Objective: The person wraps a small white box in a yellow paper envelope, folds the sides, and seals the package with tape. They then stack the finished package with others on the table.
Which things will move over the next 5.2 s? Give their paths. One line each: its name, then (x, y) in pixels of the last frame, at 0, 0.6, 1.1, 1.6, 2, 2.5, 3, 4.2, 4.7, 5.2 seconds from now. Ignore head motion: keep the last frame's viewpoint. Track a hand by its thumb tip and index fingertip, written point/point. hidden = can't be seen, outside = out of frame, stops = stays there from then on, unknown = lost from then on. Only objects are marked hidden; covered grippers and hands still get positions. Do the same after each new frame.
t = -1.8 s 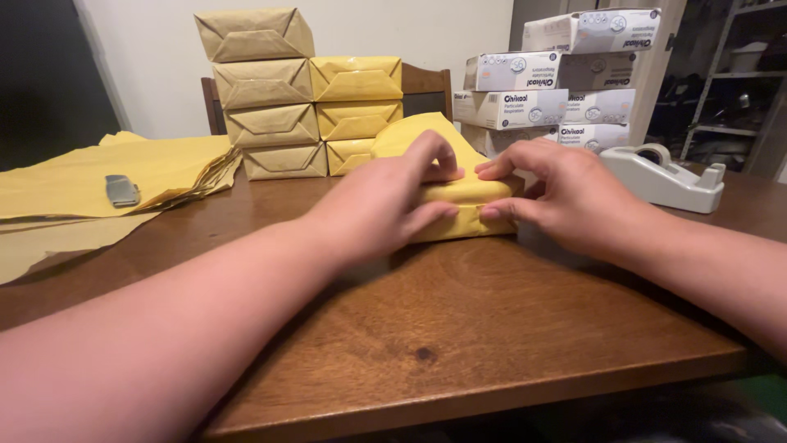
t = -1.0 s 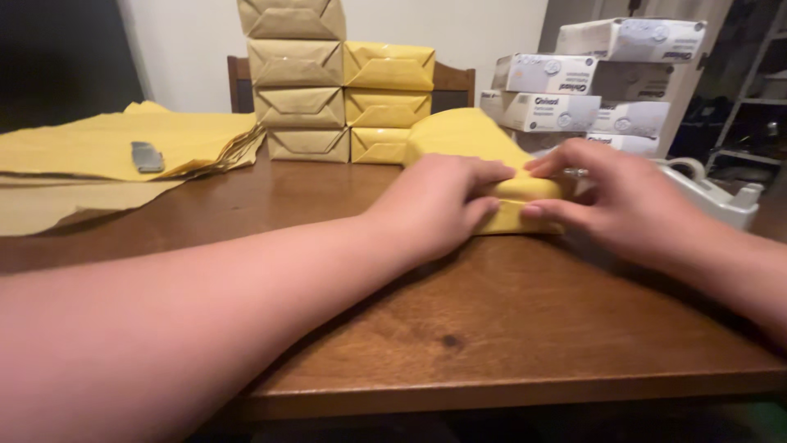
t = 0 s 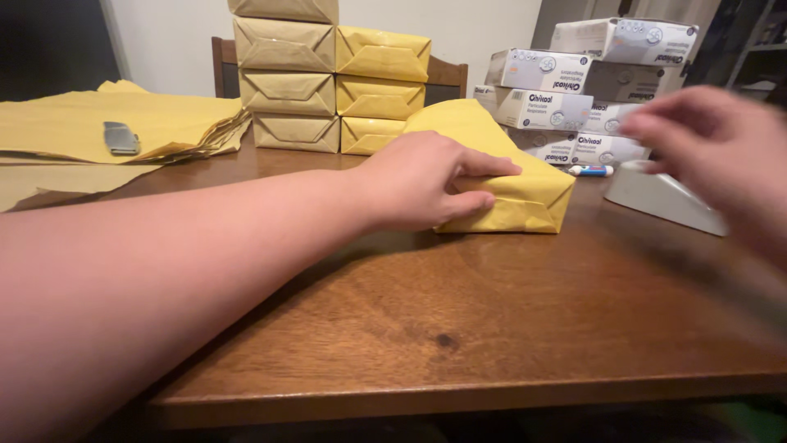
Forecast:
box wrapped in yellow paper: (494, 172) (497, 172) (495, 175) (495, 174) (494, 173) (494, 173) (491, 171) (478, 176) stops
piece of clear tape: hidden hidden hidden (728, 180) (724, 176) hidden hidden (503, 200) (502, 193) (507, 191)
right hand: (645, 126)/(642, 123) (713, 184)/(721, 199) (722, 172)/(732, 189) (732, 175)/(727, 191) (733, 183)/(708, 194) (730, 194)/(700, 219) (703, 202)/(690, 203) (528, 185)/(541, 165) (521, 191)/(555, 94) (523, 189)/(559, 107)

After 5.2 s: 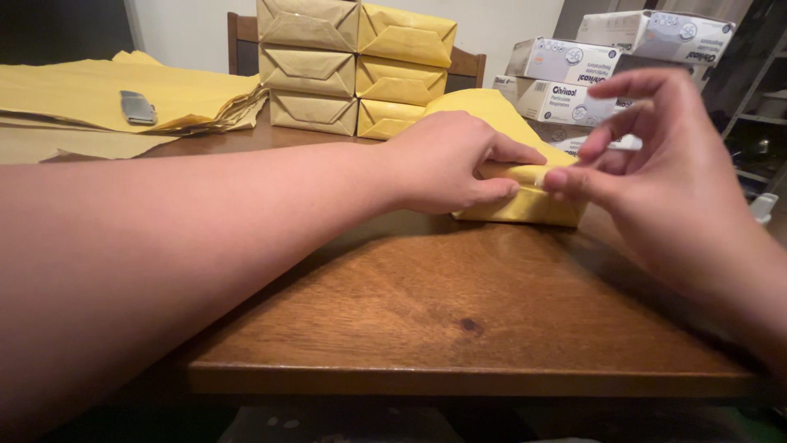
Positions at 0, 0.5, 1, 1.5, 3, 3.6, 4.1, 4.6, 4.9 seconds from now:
box wrapped in yellow paper: (509, 162) (509, 163) (505, 164) (506, 165) (506, 164) (458, 169) (466, 174) (473, 178) (493, 183)
piece of clear tape: (539, 181) (531, 188) (525, 190) (526, 190) (524, 186) hidden hidden hidden hidden
left hand: (509, 191)/(535, 161) (509, 193)/(537, 162) (508, 192)/(536, 162) (509, 192)/(538, 162) (507, 191)/(537, 161) (498, 111)/(462, 129) (377, 117)/(421, 119) (403, 195)/(448, 133) (447, 207)/(473, 137)
right hand: (556, 180)/(600, 97) (545, 183)/(587, 133) (533, 187)/(583, 154) (535, 196)/(580, 167) (537, 185)/(595, 179) (570, 215)/(514, 228) (685, 168)/(675, 134) (547, 187)/(523, 135) (573, 170)/(545, 150)

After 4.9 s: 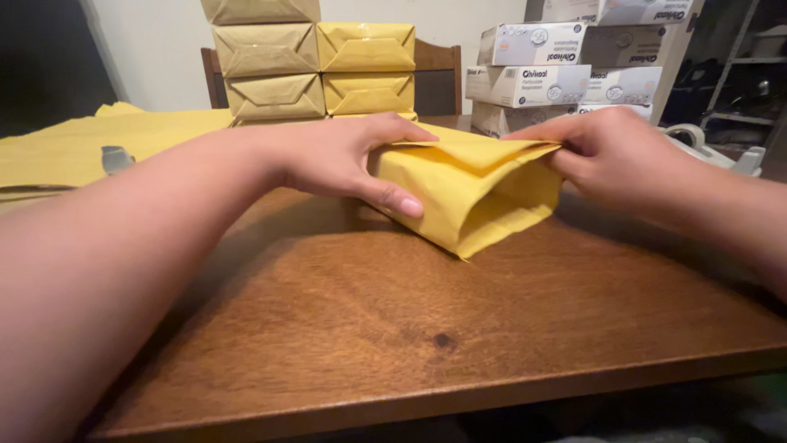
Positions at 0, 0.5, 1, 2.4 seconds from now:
left hand: (413, 219)/(435, 142) (454, 216)/(460, 138) (451, 186)/(452, 142) (401, 213)/(439, 140)
right hand: (540, 159)/(509, 143) (622, 191)/(585, 194) (485, 260)/(442, 240) (594, 204)/(587, 213)

